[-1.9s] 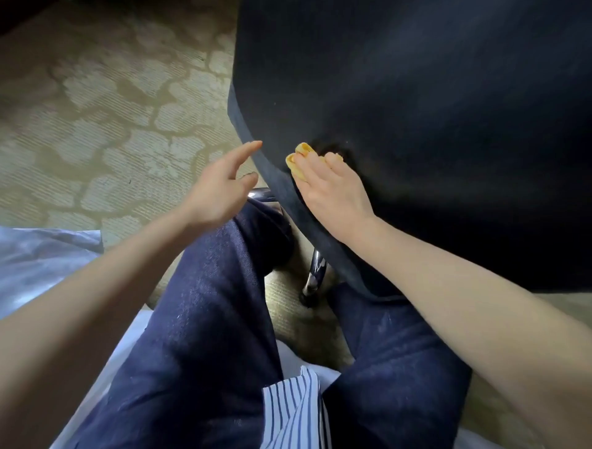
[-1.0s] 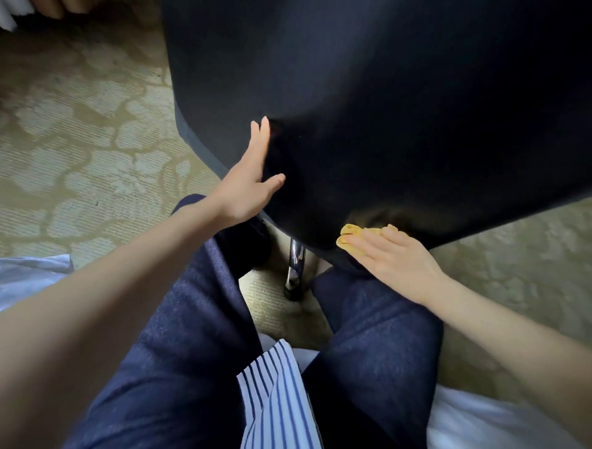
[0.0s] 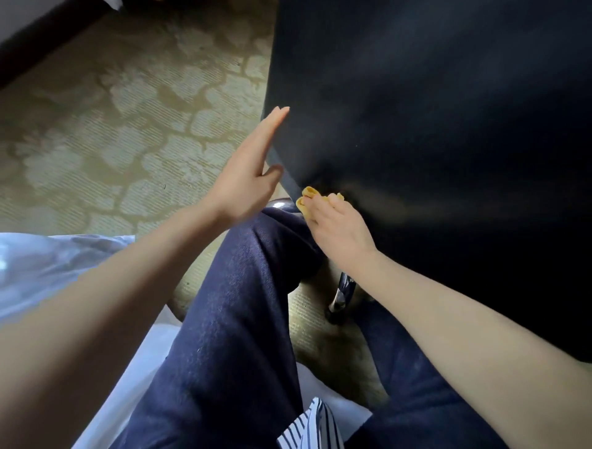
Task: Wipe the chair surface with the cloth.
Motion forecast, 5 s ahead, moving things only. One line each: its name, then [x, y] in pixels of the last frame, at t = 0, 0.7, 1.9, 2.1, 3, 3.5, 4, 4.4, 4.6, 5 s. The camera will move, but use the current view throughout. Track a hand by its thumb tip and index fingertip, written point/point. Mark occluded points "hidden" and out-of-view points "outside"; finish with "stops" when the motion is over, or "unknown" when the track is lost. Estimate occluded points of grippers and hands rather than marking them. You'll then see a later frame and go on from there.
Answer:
yellow cleaning cloth: [311, 197] [373, 176] [293, 208] [321, 222] [252, 161] [330, 253] [451, 270] [416, 216] [359, 212] [351, 268]
black leather swivel chair: [430, 148] [447, 113] [376, 85] [394, 96] [350, 117] [409, 122] [528, 139] [508, 151] [477, 162] [474, 167]
left hand: [275, 166]/[284, 107] [271, 109]/[269, 39] [238, 55]/[274, 57] [234, 51]/[278, 55] [236, 61]/[277, 80] [262, 88]/[273, 76] [368, 180]/[333, 145] [380, 174]/[341, 159] [369, 100]/[327, 102] [356, 126]/[329, 124]
right hand: [316, 218]/[300, 190] [407, 187]/[361, 175] [304, 228]/[283, 213] [339, 245]/[330, 240] [251, 173]/[250, 170] [346, 274]/[337, 266] [480, 287]/[447, 274] [424, 228]/[395, 213] [368, 241]/[346, 220] [369, 293]/[349, 272]

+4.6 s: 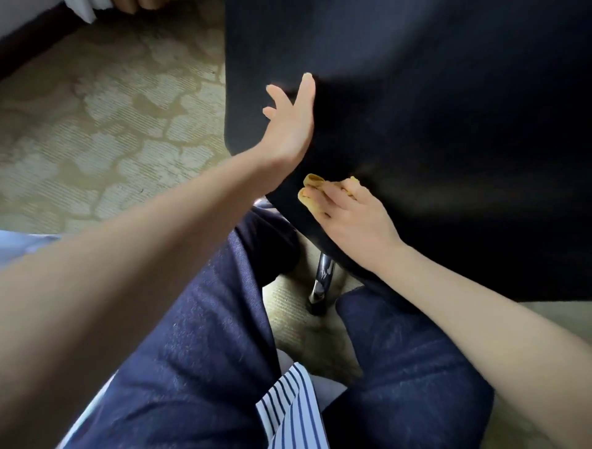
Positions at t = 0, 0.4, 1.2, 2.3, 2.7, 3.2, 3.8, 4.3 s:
yellow cleaning cloth: [315, 190] [318, 249] [390, 217] [368, 297] [478, 273] hidden hidden hidden
black leather swivel chair: [407, 134] [406, 139] hidden [412, 149] [450, 105] outside hidden hidden
left hand: [307, 81]/[277, 89] [299, 105]/[280, 109] unknown
right hand: [325, 216]/[304, 198] [336, 271]/[317, 253] [399, 231]/[376, 216] [393, 322]/[378, 312] [477, 287]/[459, 283] unknown

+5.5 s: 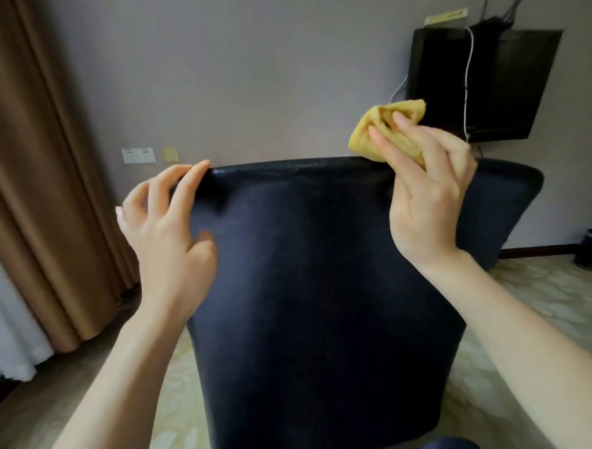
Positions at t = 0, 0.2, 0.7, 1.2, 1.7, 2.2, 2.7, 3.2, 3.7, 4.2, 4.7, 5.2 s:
yellow cleaning cloth: [387, 131] [302, 125] [137, 211] [258, 330] [323, 141] [253, 182] [327, 338] [427, 247] [411, 327] [401, 407] outside [409, 436]
black leather swivel chair: [324, 305] [311, 310] [306, 296] [336, 291] [338, 293] [338, 288] [324, 274] [328, 294] [339, 289] [353, 305] [342, 308] [338, 306]
left hand: [194, 242]/[201, 164] [189, 252]/[178, 159] [140, 275]/[107, 199] [203, 250]/[193, 153] [237, 233]/[178, 194] [234, 284]/[214, 274] [203, 268]/[195, 276] [238, 243]/[200, 212] [351, 364]/[306, 313] [361, 373]/[319, 320] [357, 417]/[401, 377] [358, 417]/[399, 375]
right hand: [399, 147]/[378, 122] [322, 143]/[291, 113] [151, 240]/[135, 229] [273, 330]/[263, 339] [340, 164]/[304, 153] [261, 203]/[247, 191] [344, 340]/[335, 348] [433, 262]/[417, 254] [412, 339]/[405, 332] [410, 426]/[396, 406] outside [418, 440]/[424, 408]

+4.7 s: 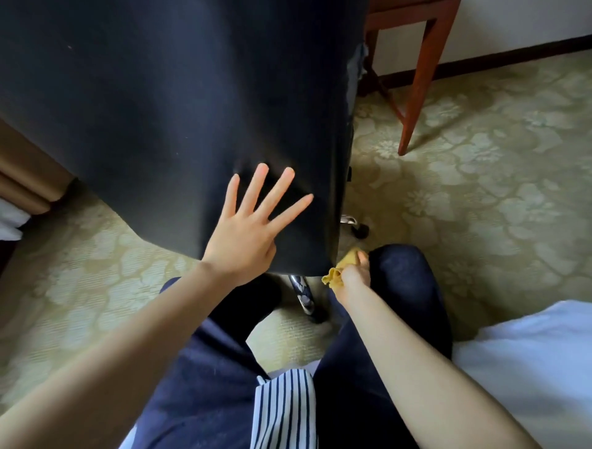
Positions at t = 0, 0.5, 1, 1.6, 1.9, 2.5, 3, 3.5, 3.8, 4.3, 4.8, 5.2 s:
yellow cleaning cloth: [343, 268] [328, 243] [339, 182] hidden hidden hidden outside outside outside outside outside outside
black leather swivel chair: [222, 111] [232, 114] [211, 82] [173, 135] [151, 117] [213, 135] [234, 134] [240, 132] [231, 100] [260, 108] stops
left hand: [262, 233]/[306, 190] [266, 232]/[306, 188] [278, 235]/[300, 183] [128, 89]/outside unknown
right hand: [350, 259]/[354, 252] [335, 245]/[349, 219] [344, 179]/[372, 140] unknown

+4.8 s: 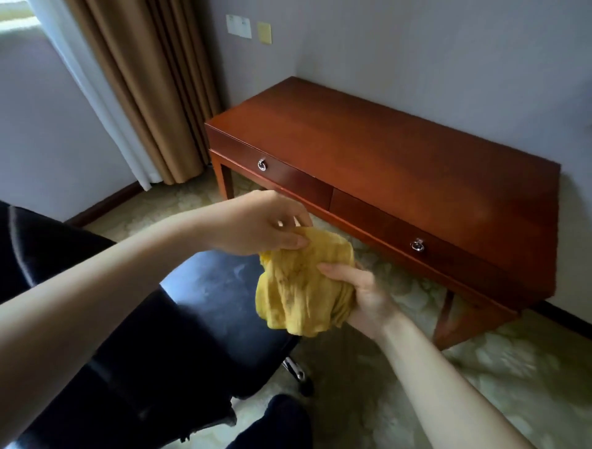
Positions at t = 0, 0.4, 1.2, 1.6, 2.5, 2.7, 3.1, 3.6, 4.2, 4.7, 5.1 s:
yellow cleaning cloth: [303, 280] [228, 236] outside outside outside outside outside [10, 357] outside outside [56, 305]
black leather swivel chair: [148, 347] [148, 347] [127, 308] [110, 297] [110, 297] [101, 297] [110, 307] [120, 284] [116, 297] [120, 294] [135, 299]
left hand: [309, 240]/[317, 236] [149, 209]/[145, 191] outside outside outside outside outside outside outside outside [3, 347]/outside
right hand: [312, 265]/[296, 250] [232, 218]/[211, 230] outside outside outside outside outside [73, 380]/outside outside [2, 394]/outside [92, 302]/[64, 316]

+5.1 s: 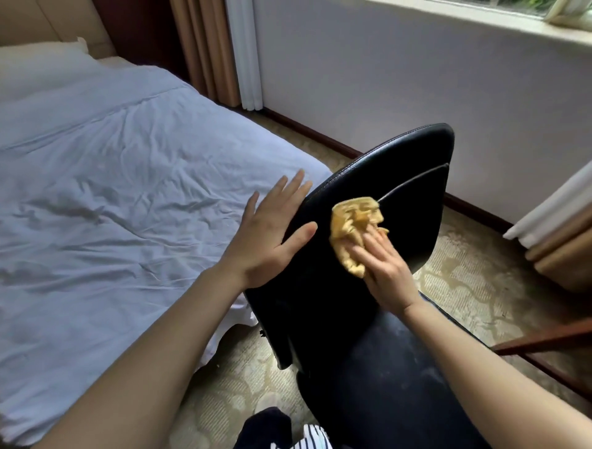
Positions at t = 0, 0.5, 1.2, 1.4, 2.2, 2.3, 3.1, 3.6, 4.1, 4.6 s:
yellow cleaning cloth: [355, 231] [426, 179] [354, 232] [345, 248] [422, 182] [402, 206] [384, 242] [374, 188] [287, 268] [326, 268]
black leather swivel chair: [361, 296] [366, 289] [371, 289] [375, 291] [364, 285] [364, 287] [354, 304] [353, 302] [364, 293] [368, 308]
left hand: [312, 225]/[312, 179] [315, 228]/[313, 186] [309, 224]/[310, 188] [310, 228]/[310, 192] [308, 221]/[312, 189] [307, 218]/[313, 190] [292, 211]/[308, 195] [288, 206]/[311, 195] [271, 200]/[305, 201] [285, 208]/[313, 201]
right hand: [360, 253]/[347, 238] [426, 185]/[416, 177] [334, 249]/[339, 245] [338, 268]/[335, 252] [398, 198]/[401, 184] [377, 220]/[382, 206] [406, 224]/[397, 215] [352, 185]/[377, 179] [263, 299]/[253, 277] [328, 281]/[309, 279]

